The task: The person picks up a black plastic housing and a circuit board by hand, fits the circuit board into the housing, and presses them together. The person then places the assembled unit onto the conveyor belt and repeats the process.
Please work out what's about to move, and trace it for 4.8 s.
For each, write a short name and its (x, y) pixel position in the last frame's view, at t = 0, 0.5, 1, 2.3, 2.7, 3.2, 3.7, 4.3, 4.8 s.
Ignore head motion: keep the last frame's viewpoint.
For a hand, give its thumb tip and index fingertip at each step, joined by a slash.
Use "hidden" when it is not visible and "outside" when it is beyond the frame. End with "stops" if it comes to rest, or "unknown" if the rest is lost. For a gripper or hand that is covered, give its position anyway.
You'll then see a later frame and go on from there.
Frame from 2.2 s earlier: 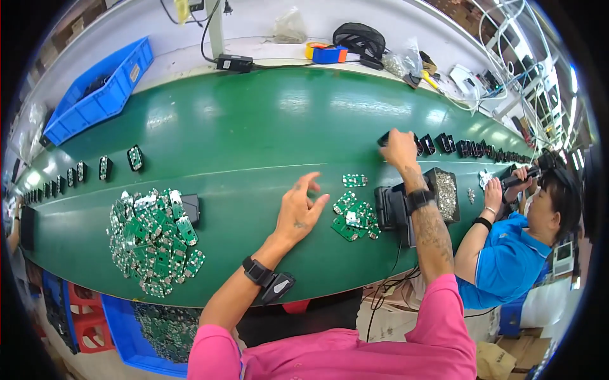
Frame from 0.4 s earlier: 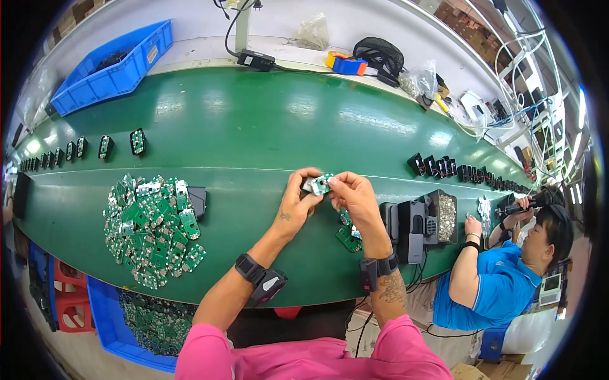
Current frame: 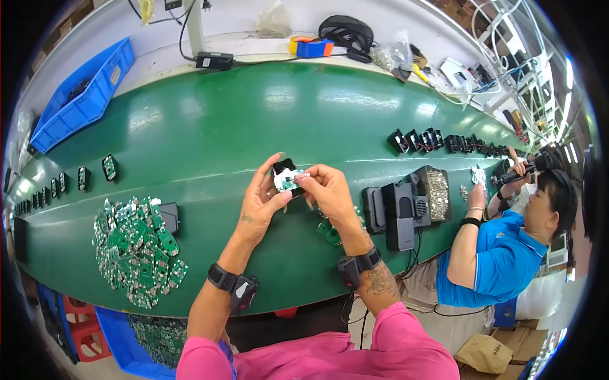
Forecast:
left hand: (292, 194)/(281, 157) (291, 193)/(283, 160) (293, 194)/(288, 162) (284, 193)/(283, 162) (284, 190)/(277, 161) (283, 191)/(280, 161) (283, 193)/(287, 165) (283, 196)/(294, 171) (283, 205)/(280, 170)
right hand: (299, 176)/(301, 181) (298, 192)/(292, 183) (296, 188)/(298, 186) (294, 190)/(292, 186) (293, 187)/(289, 180) (296, 189)/(298, 190) (295, 192)/(297, 193) (294, 193)/(295, 194) (293, 185)/(300, 186)

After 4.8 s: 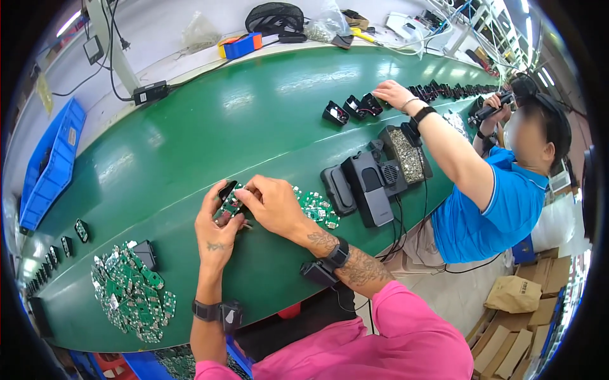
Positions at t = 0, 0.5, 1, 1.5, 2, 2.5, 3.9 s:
black plastic housing: (229, 198) (231, 200) (225, 196) (231, 199) (221, 208) (223, 208) (134, 192)
green circuit board: (233, 202) (236, 204) (228, 200) (231, 199) (222, 208) (223, 208) (134, 191)
black plastic housing: (335, 114) (335, 114) (335, 114) (335, 114) (335, 114) (335, 114) (246, 203)
left hand: (238, 215)/(225, 182) (229, 211)/(220, 183) (220, 209)/(213, 177) (226, 197)/(223, 183) (225, 198)/(226, 184) (224, 200)/(223, 187) (251, 215)/(241, 186)
right hand: (242, 192)/(251, 191) (237, 198)/(244, 205) (234, 200)/(244, 204) (237, 201)/(231, 178) (240, 199)/(229, 175) (238, 200)/(227, 182) (290, 195)/(296, 187)

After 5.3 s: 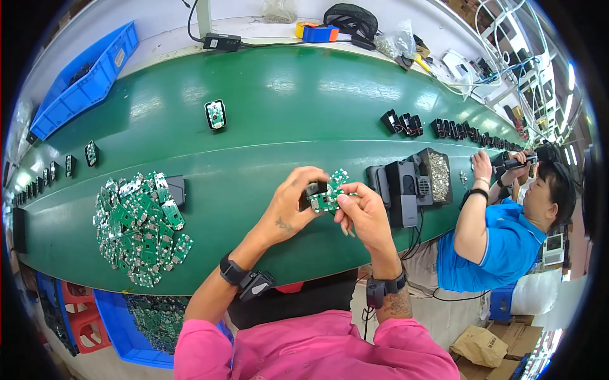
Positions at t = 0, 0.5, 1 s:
left hand: (321, 206)/(326, 183) (321, 201)/(322, 169) (324, 201)/(325, 175)
right hand: (341, 196)/(337, 193) (334, 198)/(335, 186) (322, 198)/(322, 195)

